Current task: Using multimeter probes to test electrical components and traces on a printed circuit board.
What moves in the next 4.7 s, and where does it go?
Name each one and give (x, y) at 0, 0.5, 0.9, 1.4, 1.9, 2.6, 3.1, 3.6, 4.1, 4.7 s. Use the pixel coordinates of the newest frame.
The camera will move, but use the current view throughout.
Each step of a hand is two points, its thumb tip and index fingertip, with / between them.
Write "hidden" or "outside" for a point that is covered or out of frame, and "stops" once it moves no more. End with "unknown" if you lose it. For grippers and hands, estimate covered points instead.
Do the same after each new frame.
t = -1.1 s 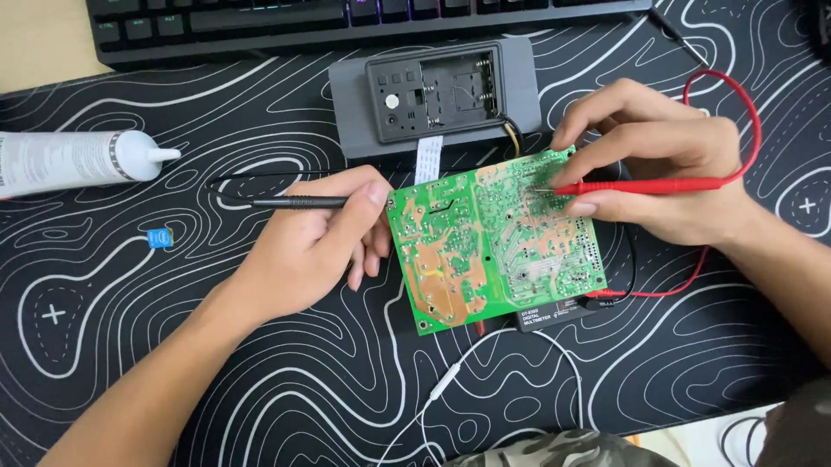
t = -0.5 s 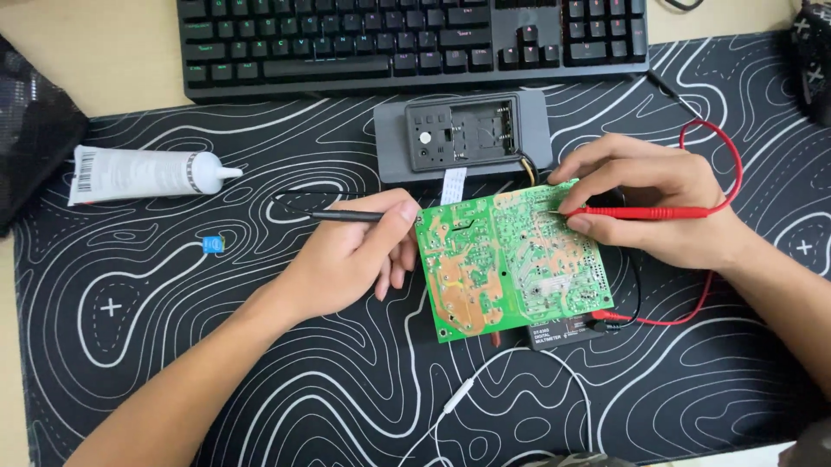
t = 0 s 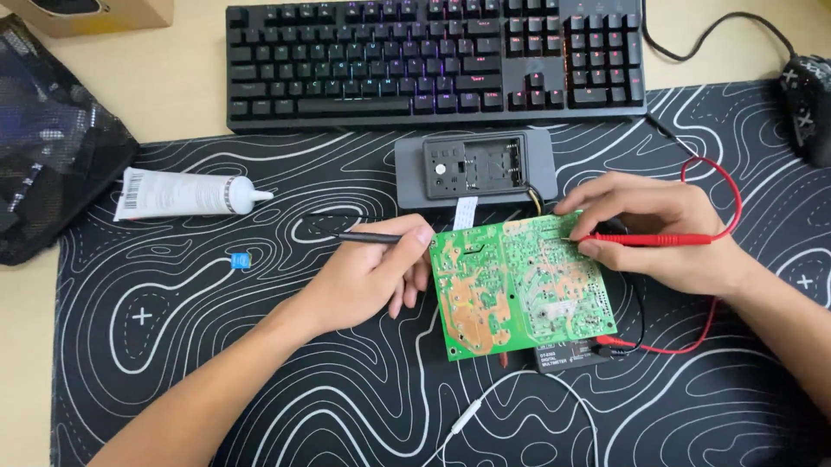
red multimeter probe: (645, 240) (648, 239) (641, 246) (623, 243) (630, 241) (638, 241) (642, 242) (649, 243) (656, 231) (653, 236)
right hand: (583, 249)/(575, 242) (584, 250)/(581, 241) (577, 257)/(577, 239) (562, 252)/(559, 235) (568, 247)/(568, 238) (575, 244)/(573, 240) (578, 244)/(579, 239) (580, 246)/(585, 242) (589, 242)/(594, 236) (585, 248)/(590, 237)

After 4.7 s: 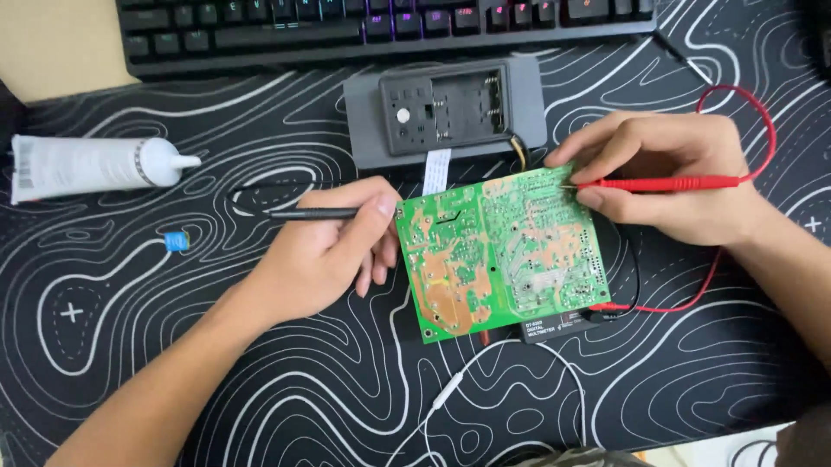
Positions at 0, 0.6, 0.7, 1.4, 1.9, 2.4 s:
red multimeter probe: (660, 184) (676, 173) (674, 168) (670, 168) (673, 162) (665, 171)
right hand: (579, 201)/(585, 189) (591, 190)/(594, 185) (589, 187)/(591, 183) (587, 193)/(587, 191) (589, 194)/(587, 193) (587, 212)/(574, 197)

